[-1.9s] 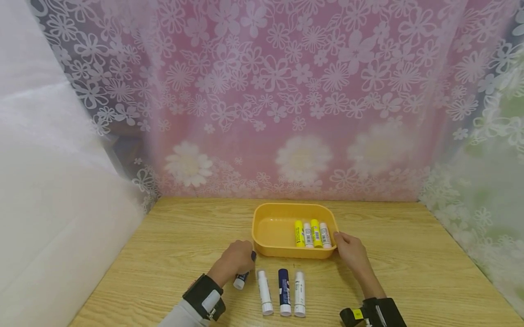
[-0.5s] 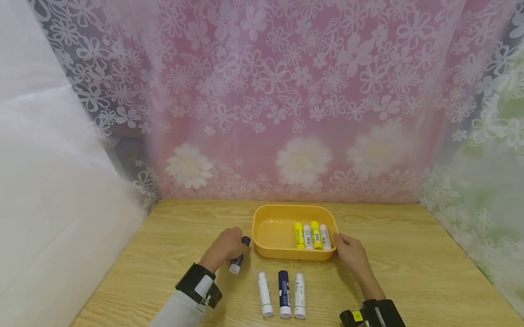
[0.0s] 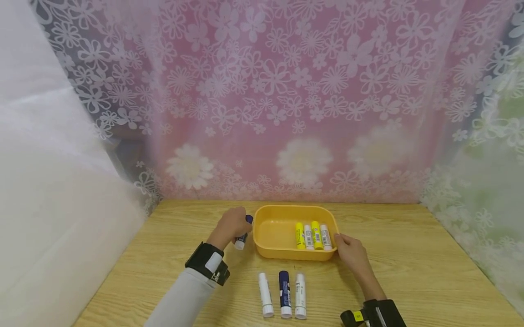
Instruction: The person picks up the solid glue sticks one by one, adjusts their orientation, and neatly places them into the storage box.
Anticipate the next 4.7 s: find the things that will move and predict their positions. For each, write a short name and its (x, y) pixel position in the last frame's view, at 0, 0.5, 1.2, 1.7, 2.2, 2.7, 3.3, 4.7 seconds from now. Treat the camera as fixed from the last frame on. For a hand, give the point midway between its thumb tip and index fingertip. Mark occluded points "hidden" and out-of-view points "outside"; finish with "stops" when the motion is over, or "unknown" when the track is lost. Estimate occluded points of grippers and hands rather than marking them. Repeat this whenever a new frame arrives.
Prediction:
dark navy glue stick: (244, 233) (263, 219) (289, 219) (290, 228) (291, 231) stops
left hand: (251, 226) (270, 212) (298, 208) (296, 222) (295, 227) (297, 229) (297, 231) (297, 233)

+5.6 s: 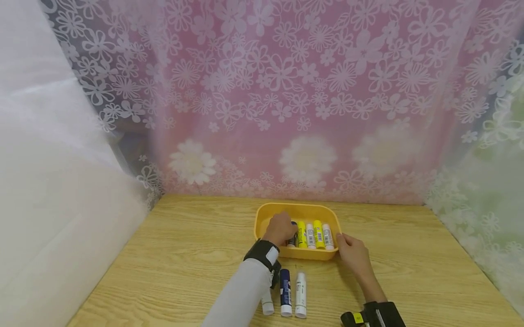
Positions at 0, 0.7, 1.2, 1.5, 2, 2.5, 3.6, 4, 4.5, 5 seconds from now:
white glue stick: (267, 301) (267, 301) (267, 301) (267, 301) (267, 301) (267, 301) (267, 301) (267, 301) (267, 301) (261, 292)
left hand: (296, 230) (294, 229) (293, 229) (291, 227) (290, 212) (292, 217) (272, 251) (266, 260) (266, 273) (269, 278)

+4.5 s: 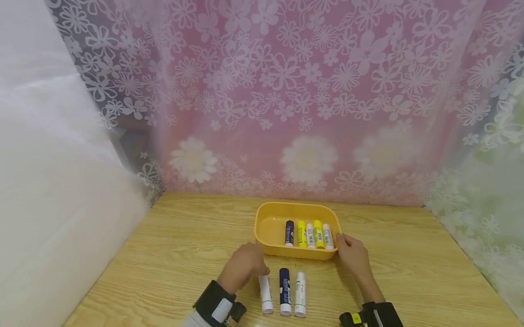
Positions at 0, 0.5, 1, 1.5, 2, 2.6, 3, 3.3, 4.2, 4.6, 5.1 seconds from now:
white glue stick: (265, 291) (263, 290) (260, 287) (260, 281) (260, 281) (261, 281) (261, 281) (261, 281) (263, 257) (269, 235) (277, 219)
left hand: (267, 272) (270, 277) (270, 274) (271, 270) (271, 269) (272, 270) (272, 270) (272, 268) (276, 250) (280, 230) (287, 212)

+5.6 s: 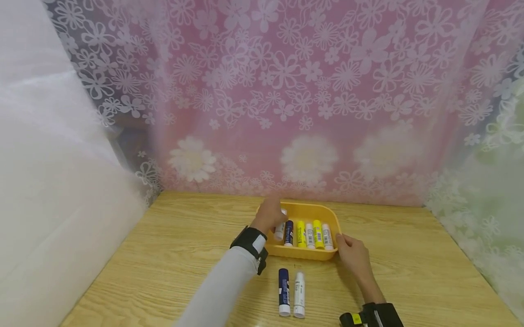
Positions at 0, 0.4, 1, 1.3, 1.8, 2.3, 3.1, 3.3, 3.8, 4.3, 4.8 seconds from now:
left hand: (288, 212) (290, 224) (290, 227) (290, 228) (290, 229) (289, 229) (288, 226) (287, 220) (286, 209) (293, 211) (292, 249)

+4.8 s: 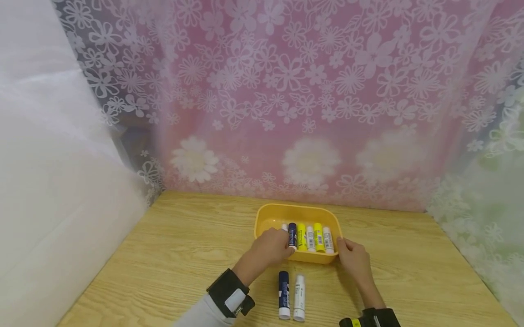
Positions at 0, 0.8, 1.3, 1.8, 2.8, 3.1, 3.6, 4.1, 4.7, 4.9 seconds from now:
large blue glue stick: (283, 294) (283, 294) (284, 295) (279, 294) (276, 286) (276, 285) (276, 275) (277, 268) (278, 251) (277, 242)
left hand: (294, 251) (290, 281) (291, 286) (289, 286) (285, 282) (284, 280) (287, 268) (288, 261) (290, 244) (289, 237)

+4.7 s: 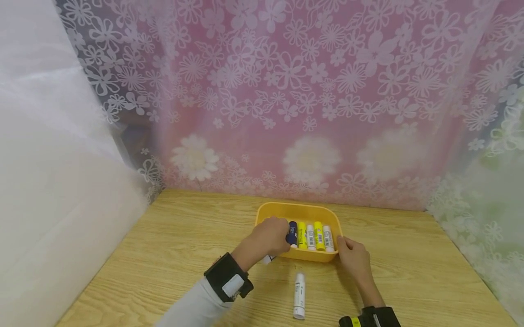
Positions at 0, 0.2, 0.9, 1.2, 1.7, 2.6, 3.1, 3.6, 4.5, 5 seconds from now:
large blue glue stick: (278, 249) (277, 241) (282, 217) (281, 213) (279, 220) (279, 229) (279, 229) stops
left hand: (290, 242) (289, 236) (292, 215) (290, 210) (288, 211) (285, 224) (286, 224) (285, 226) stops

